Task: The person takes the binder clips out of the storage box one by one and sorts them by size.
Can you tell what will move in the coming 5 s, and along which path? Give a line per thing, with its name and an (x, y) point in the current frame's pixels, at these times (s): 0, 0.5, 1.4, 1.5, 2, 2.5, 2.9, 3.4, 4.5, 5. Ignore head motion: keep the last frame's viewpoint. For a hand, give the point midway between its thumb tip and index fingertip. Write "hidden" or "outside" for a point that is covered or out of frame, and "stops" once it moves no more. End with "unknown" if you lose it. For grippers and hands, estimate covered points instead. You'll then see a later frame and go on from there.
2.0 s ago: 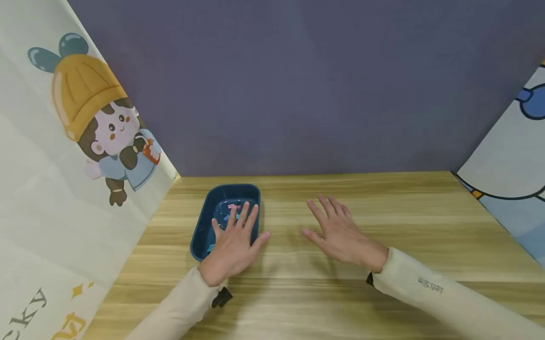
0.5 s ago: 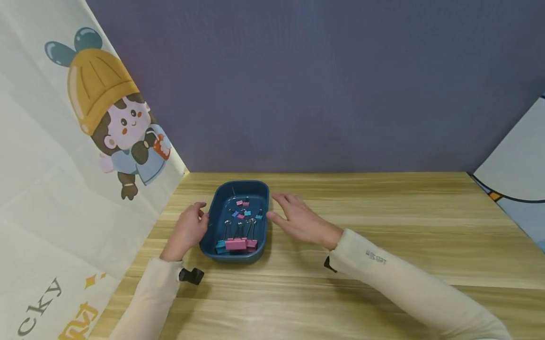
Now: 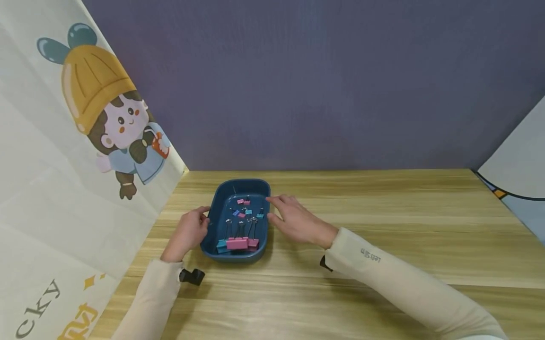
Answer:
dark blue storage box: (238, 219) (247, 219) (265, 217) (266, 216) (269, 217) (273, 216) stops
large pink binder clip: (238, 244) (238, 244) (264, 239) (265, 239) (270, 237) (280, 218) (308, 203) (323, 201) stops
left hand: (210, 215) (219, 214) (238, 212) (240, 212) (242, 212) (242, 213) stops
right hand: (268, 207) (264, 223) (269, 239) (271, 240) (274, 241) (283, 224) (312, 211) (327, 207) stops

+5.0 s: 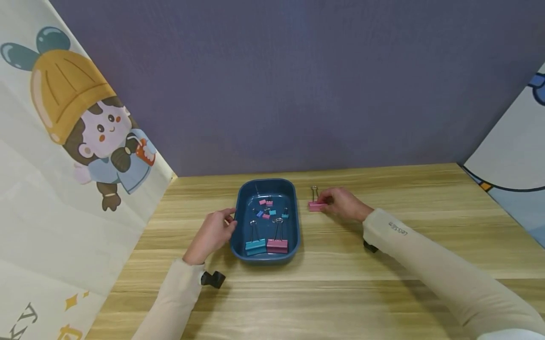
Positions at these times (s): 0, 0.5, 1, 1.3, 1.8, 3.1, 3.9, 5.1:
large teal binder clip: (255, 246) (255, 246) (255, 246) (255, 246) (255, 246) (250, 246) (252, 239) (288, 206)
right hand: (322, 209) (320, 202) (309, 198) (297, 202) (278, 225) (258, 248) (260, 241) (295, 209)

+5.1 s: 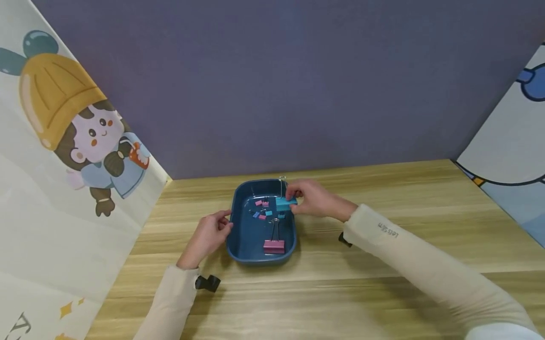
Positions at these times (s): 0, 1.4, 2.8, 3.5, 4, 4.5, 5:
large teal binder clip: (285, 203) (335, 198) (332, 203) stops
right hand: (292, 206) (341, 201) (331, 194) (308, 199) (284, 219) (273, 233) (270, 243)

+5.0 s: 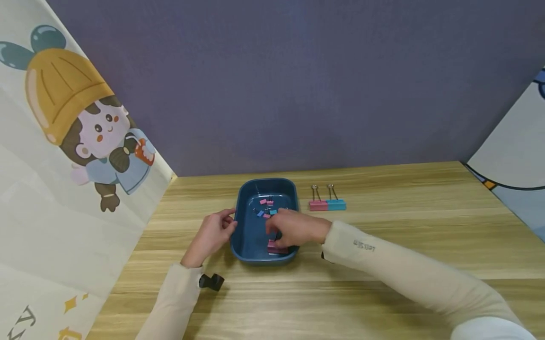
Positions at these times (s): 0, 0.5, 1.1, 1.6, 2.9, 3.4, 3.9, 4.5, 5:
large pink binder clip: (277, 246) (275, 245) (275, 244) (271, 238) (285, 219) (306, 211) (327, 202) (344, 198) (357, 196)
right hand: (273, 243) (278, 247) (276, 249) (273, 243) (286, 225) (308, 217) (328, 209) (344, 203) (358, 200)

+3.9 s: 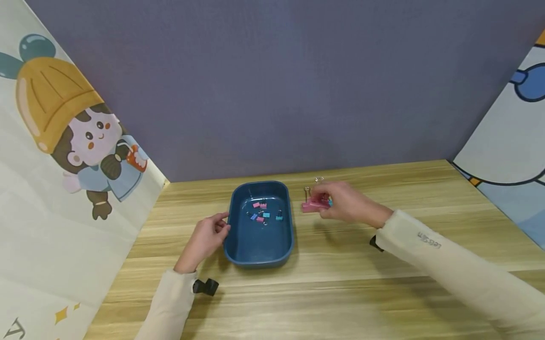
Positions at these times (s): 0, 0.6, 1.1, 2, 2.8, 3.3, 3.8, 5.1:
large pink binder clip: (319, 202) (336, 198) (348, 196) (352, 204) stops
right hand: (320, 209) (337, 203) (350, 200) (355, 208) (349, 205) (347, 206) (345, 199) (278, 216)

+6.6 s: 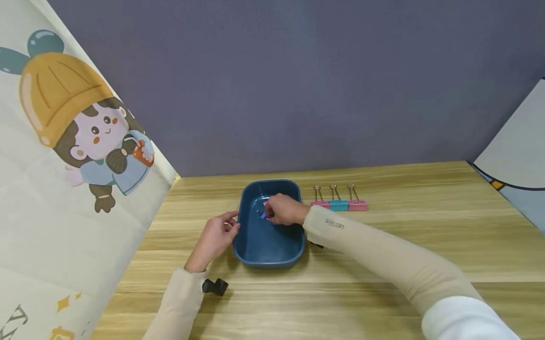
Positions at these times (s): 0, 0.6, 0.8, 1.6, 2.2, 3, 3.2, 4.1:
small pink binder clip: (269, 218) (266, 225) (265, 225) (271, 205) (296, 197) (314, 226) (314, 231) (313, 233)
left hand: (241, 221) (236, 224) stops
right hand: (270, 222) (266, 229) (264, 230) (266, 210) (295, 200) (315, 229) (314, 234) (315, 233)

